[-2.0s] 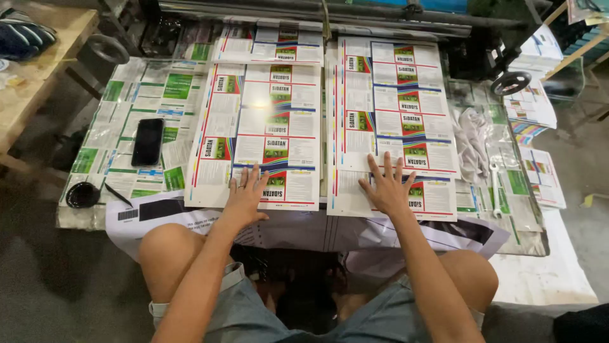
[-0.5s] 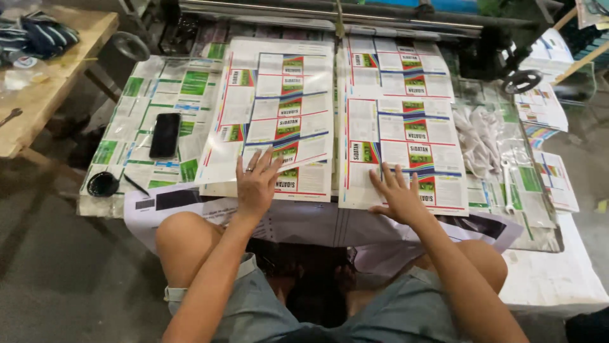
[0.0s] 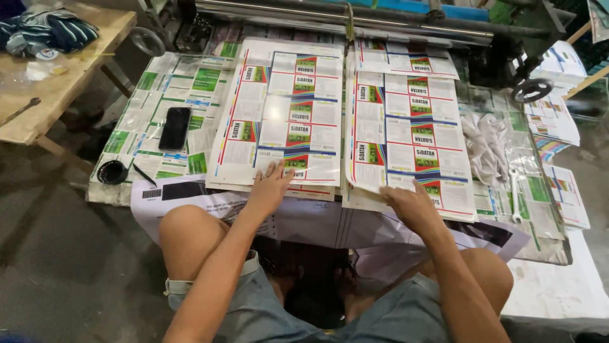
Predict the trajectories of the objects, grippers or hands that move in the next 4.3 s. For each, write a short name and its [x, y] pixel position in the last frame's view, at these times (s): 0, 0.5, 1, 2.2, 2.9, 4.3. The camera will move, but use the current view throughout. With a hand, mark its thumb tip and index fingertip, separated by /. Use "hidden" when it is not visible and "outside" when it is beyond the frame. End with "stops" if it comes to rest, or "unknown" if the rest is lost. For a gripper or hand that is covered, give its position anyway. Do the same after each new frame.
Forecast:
printed label sheet: [281, 114] [283, 106] [288, 89] [292, 56] [295, 43] hidden
printed label sheet: [407, 135] [416, 120] [417, 119] [412, 107] [403, 92] [399, 70]
printed label sheet: hidden [283, 178] [283, 178] [283, 178] [283, 178] [277, 116]
left hand: [286, 186]/[292, 170] [286, 175]/[292, 160] [296, 151]/[299, 136] [300, 132]/[298, 107] [284, 203]/[292, 161] [280, 174]/[277, 175]
right hand: [385, 203]/[380, 189] [388, 199]/[389, 180] [386, 201]/[399, 172] [382, 192]/[398, 164] [378, 168]/[392, 143] [369, 201]/[380, 161]

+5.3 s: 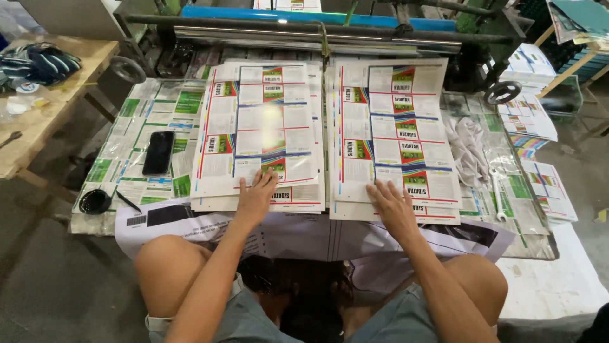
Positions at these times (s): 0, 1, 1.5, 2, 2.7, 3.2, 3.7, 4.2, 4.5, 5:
printed label sheet: [259, 126] [268, 89] [270, 72] [274, 61] hidden hidden hidden hidden hidden hidden
printed label sheet: [393, 131] [383, 105] [372, 95] [375, 90] [383, 84] [380, 76] [380, 76] [380, 76] hidden hidden
printed label sheet: [262, 200] [262, 200] [262, 200] [262, 200] [262, 200] [262, 200] [259, 141] [259, 140] [259, 134] [267, 118]
printed label sheet: [395, 212] [395, 212] [395, 212] [395, 212] [395, 212] [395, 212] [395, 212] [393, 144] [389, 142] [392, 139]
left hand: [271, 190]/[275, 174] [276, 148]/[279, 135] [287, 143]/[282, 123] [282, 163]/[271, 141] [284, 164]/[273, 141] [284, 172]/[273, 147] [268, 210]/[272, 192] [269, 198]/[270, 196] [267, 188]/[268, 178] [269, 188]/[276, 177]
right hand: [374, 203]/[368, 184] [365, 201]/[376, 174] [363, 198]/[377, 171] [365, 171]/[378, 147] [363, 158]/[377, 136] [356, 166]/[373, 141] [366, 223]/[369, 186] [384, 211]/[373, 206] [391, 191]/[395, 192] [380, 198]/[388, 198]

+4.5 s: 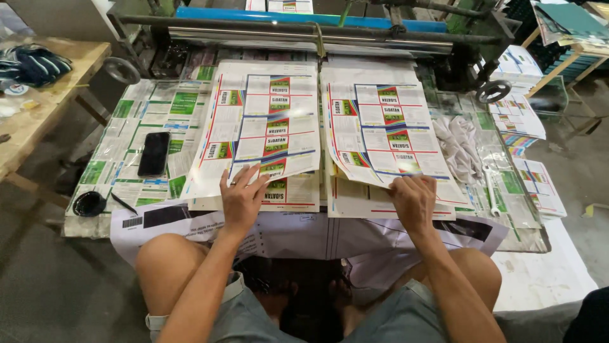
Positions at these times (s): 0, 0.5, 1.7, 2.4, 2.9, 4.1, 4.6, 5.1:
printed label sheet: [259, 131] [267, 115] [263, 85] [262, 62] [262, 62] hidden hidden hidden
printed label sheet: [385, 136] [390, 131] [377, 107] [368, 115] [367, 98] [373, 70] [373, 70] hidden
printed label sheet: [266, 196] [266, 196] [266, 196] [266, 196] [266, 196] [254, 138] [254, 142] [261, 120]
printed label sheet: [381, 204] [381, 204] [381, 204] [381, 204] [381, 204] [377, 141] [391, 137] [394, 128]
left hand: [266, 186]/[267, 177] [267, 187]/[274, 176] [274, 141]/[275, 128] [266, 220]/[270, 181] [266, 215]/[272, 185] [266, 197]/[264, 194] [262, 194]/[264, 186] [266, 184]/[274, 169]
right hand: [387, 186]/[392, 187] [377, 194]/[385, 194] [373, 189]/[371, 183] [368, 201]/[376, 174] [361, 167]/[369, 145] [372, 201]/[367, 189] [388, 188]/[385, 176] [387, 191]/[378, 183]

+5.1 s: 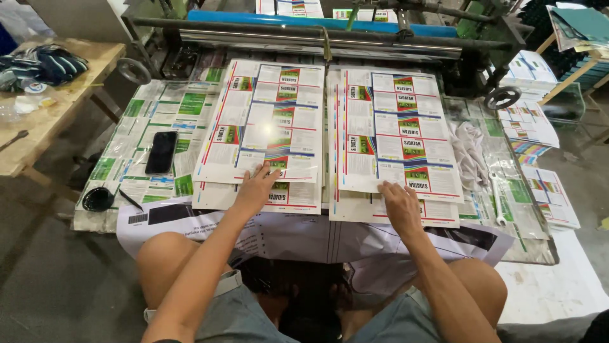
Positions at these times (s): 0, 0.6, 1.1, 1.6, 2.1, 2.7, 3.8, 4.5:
printed label sheet: [264, 121] [269, 103] [269, 96] [268, 90] [270, 89] [277, 72] hidden hidden
printed label sheet: [397, 131] [399, 121] [396, 111] [389, 109] [387, 103] [383, 93] [384, 72] [384, 72]
printed label sheet: [259, 197] [259, 197] [259, 197] [259, 197] [259, 197] [259, 197] [259, 197] [261, 133]
printed label sheet: [394, 210] [394, 210] [394, 210] [394, 210] [394, 210] [394, 210] [394, 210] [393, 147]
left hand: [268, 185]/[277, 170] [280, 162]/[283, 149] [281, 152]/[283, 138] [284, 144]/[281, 126] [292, 148]/[274, 124] [294, 143]/[273, 123] [293, 177]/[283, 153] [265, 187]/[268, 183]
right hand: [389, 195]/[381, 187] [367, 204]/[378, 177] [365, 202]/[376, 174] [365, 203]/[379, 175] [369, 192]/[381, 166] [369, 179]/[380, 153] [369, 156]/[381, 133] [376, 211]/[372, 200]

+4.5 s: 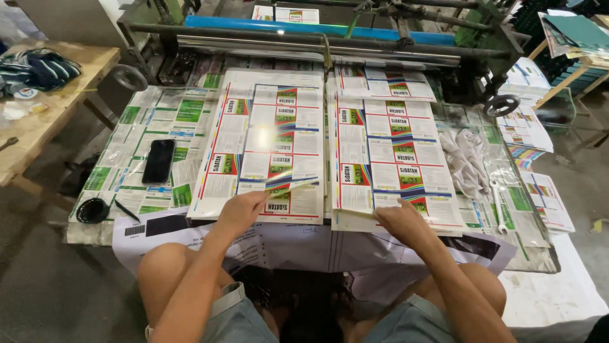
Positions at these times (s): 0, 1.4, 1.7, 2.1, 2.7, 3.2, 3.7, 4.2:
printed label sheet: [262, 148] [271, 107] [272, 101] [274, 91] [277, 66] [277, 66] hidden hidden
printed label sheet: [393, 157] [396, 136] [395, 136] [391, 132] [390, 118] [387, 106] [388, 103] [387, 93]
left hand: [264, 201]/[268, 196] [285, 172]/[281, 153] [286, 166]/[280, 148] [290, 153]/[281, 131] [290, 174]/[276, 152] [289, 175]/[276, 153] [290, 176]/[277, 154] [291, 187]/[277, 163]
right hand: [377, 223]/[373, 212] [369, 221]/[383, 191] [368, 221]/[381, 190] [368, 219]/[381, 189] [369, 193]/[381, 168] [366, 175]/[378, 151] [365, 169]/[377, 145] [362, 202]/[374, 167]

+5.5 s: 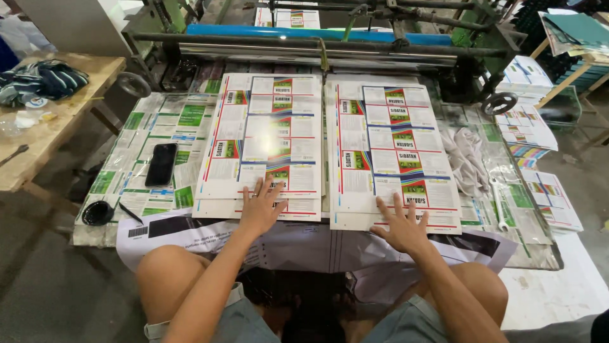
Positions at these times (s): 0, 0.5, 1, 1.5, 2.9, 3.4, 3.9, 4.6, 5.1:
printed label sheet: [263, 141] [269, 116] [268, 103] [268, 97] [278, 65] hidden hidden hidden hidden
printed label sheet: [393, 152] [394, 127] [389, 119] [384, 117] [379, 103] [378, 95] [372, 87] [372, 87] hidden
printed label sheet: hidden [260, 179] [260, 179] [260, 179] [260, 179] [260, 179] [260, 179] [249, 148] [263, 131]
printed label sheet: hidden [390, 196] [390, 196] [390, 196] [390, 196] [390, 196] [390, 196] [388, 157] [393, 146]
left hand: [285, 203]/[280, 183] [289, 183]/[282, 161] [289, 169]/[282, 149] [291, 154]/[283, 134] [293, 165]/[279, 145] [292, 166]/[277, 146] [277, 227]/[279, 189] [256, 203]/[265, 191] [269, 196]/[276, 184]
right hand: [371, 229]/[378, 199] [366, 208]/[377, 182] [365, 206]/[375, 180] [364, 215]/[376, 186] [366, 185]/[375, 160] [364, 168]/[373, 145] [363, 240]/[364, 191] [391, 199]/[387, 185] [373, 227]/[380, 198]

